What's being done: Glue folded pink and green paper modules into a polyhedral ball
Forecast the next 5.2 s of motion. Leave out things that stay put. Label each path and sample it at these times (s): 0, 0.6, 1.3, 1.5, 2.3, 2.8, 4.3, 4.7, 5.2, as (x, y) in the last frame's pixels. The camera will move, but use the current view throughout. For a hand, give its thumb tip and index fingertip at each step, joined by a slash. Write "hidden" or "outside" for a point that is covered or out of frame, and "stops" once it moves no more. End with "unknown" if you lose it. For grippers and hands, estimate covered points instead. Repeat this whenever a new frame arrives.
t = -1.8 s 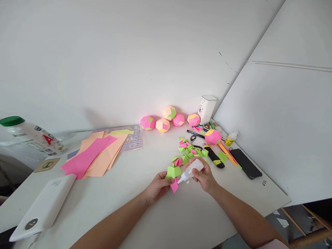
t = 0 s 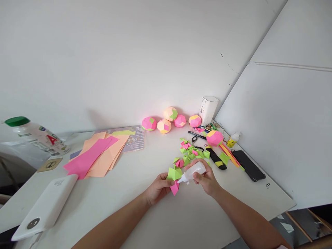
small white glue bottle: (193, 172) (193, 172) (193, 170) (194, 170) (193, 170) (193, 170) (190, 172) (187, 169) (195, 179)
partly assembled green and pink paper ball: (174, 178) (175, 178) (175, 178) (175, 177) (175, 178) (175, 179) (169, 169) stops
left hand: (176, 182)/(178, 179) (176, 182)/(179, 178) (177, 182)/(178, 180) (177, 182)/(178, 180) (176, 182)/(177, 181) (176, 182)/(178, 180) (171, 169)/(176, 163) (171, 169)/(176, 163) (168, 168)/(173, 164)
right hand: (194, 171)/(193, 166) (193, 174)/(192, 168) (193, 169)/(192, 166) (193, 170)/(192, 165) (193, 168)/(192, 165) (193, 168)/(191, 166) (193, 159)/(190, 163) (189, 156)/(187, 160) (192, 172)/(188, 171)

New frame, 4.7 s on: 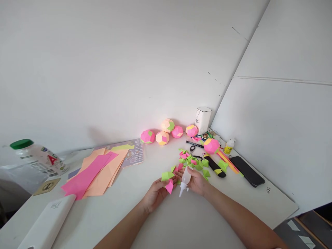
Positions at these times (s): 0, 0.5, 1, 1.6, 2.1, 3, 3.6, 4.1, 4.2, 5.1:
small white glue bottle: (186, 179) (194, 188) (195, 189) (193, 179) (193, 179) (193, 180) stops
partly assembled green and pink paper ball: (168, 181) (166, 179) (169, 184) (172, 191) stops
folded pink paper module: (179, 168) (177, 177) (179, 185) (185, 196) (186, 199) stops
left hand: (170, 180)/(175, 174) (168, 180)/(172, 175) (170, 186)/(176, 181) (173, 196)/(180, 191) (173, 197)/(181, 194) stops
right hand: (187, 166)/(185, 170) (191, 182)/(187, 181) (191, 182)/(188, 184) (195, 173)/(191, 173) (195, 172)/(191, 172) (194, 172)/(190, 173) (194, 171)/(190, 173) (194, 172)/(191, 173) (195, 172)/(191, 172) (193, 178)/(192, 175)

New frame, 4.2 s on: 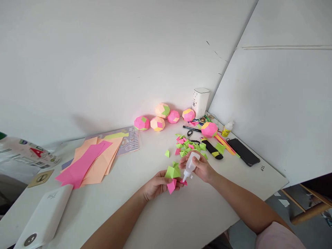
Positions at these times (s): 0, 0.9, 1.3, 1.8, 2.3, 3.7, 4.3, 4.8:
small white glue bottle: (191, 165) (193, 166) (193, 167) (196, 167) (195, 167) (195, 166) (197, 164) (193, 159)
left hand: (173, 181)/(181, 178) (173, 180)/(180, 178) (173, 181)/(180, 179) (172, 180)/(179, 178) (172, 180)/(179, 178) (171, 179)/(179, 177) (170, 179)/(177, 178) (168, 179)/(173, 179)
right hand: (193, 157)/(189, 157) (191, 162)/(190, 160) (193, 165)/(191, 160) (195, 170)/(193, 163) (195, 169)/(193, 163) (194, 167)/(193, 162) (199, 155)/(196, 155) (195, 146)/(194, 151)

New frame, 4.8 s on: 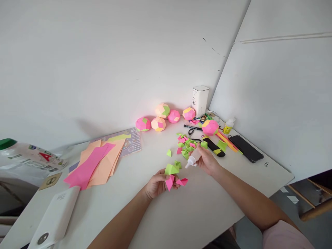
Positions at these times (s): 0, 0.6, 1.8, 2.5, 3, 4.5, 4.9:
folded pink paper module: (182, 182) (182, 180) (182, 176) (179, 174) (178, 177) stops
left hand: (170, 178)/(175, 178) (170, 176)/(175, 176) (171, 175)/(176, 175) (171, 177)/(178, 173) (172, 176)/(179, 173) (173, 171)/(177, 169) (173, 171)/(177, 169)
right hand: (195, 144)/(195, 149) (195, 145)/(192, 151) (200, 157)/(199, 151) (181, 175)/(179, 177) (181, 176)/(178, 178) (181, 178)/(180, 180) (181, 178)/(180, 180)

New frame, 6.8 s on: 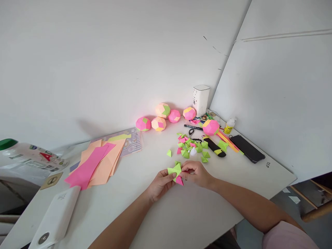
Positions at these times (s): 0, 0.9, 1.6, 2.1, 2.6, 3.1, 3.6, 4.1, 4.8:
partly assembled green and pink paper ball: (176, 173) (179, 173) (183, 182) (183, 182) (181, 183) stops
folded pink paper module: (181, 178) (181, 168) (180, 174) (178, 173) (177, 173) (176, 173) (178, 174) (179, 176) (179, 177)
left hand: (177, 173)/(181, 173) (174, 171)/(175, 172) (178, 177)/(179, 175) (180, 175)/(180, 177) (178, 175)/(178, 177) (177, 174)/(178, 177) (176, 171)/(178, 180) (178, 172)/(175, 182) (179, 174)/(176, 184)
right hand: (180, 174)/(182, 176) (181, 168)/(178, 166) (183, 178)/(180, 180) (182, 176)/(182, 176) (183, 176)/(187, 177) (182, 175)/(189, 175) (182, 176)/(187, 177) (183, 178)/(186, 178) (182, 178)/(186, 180)

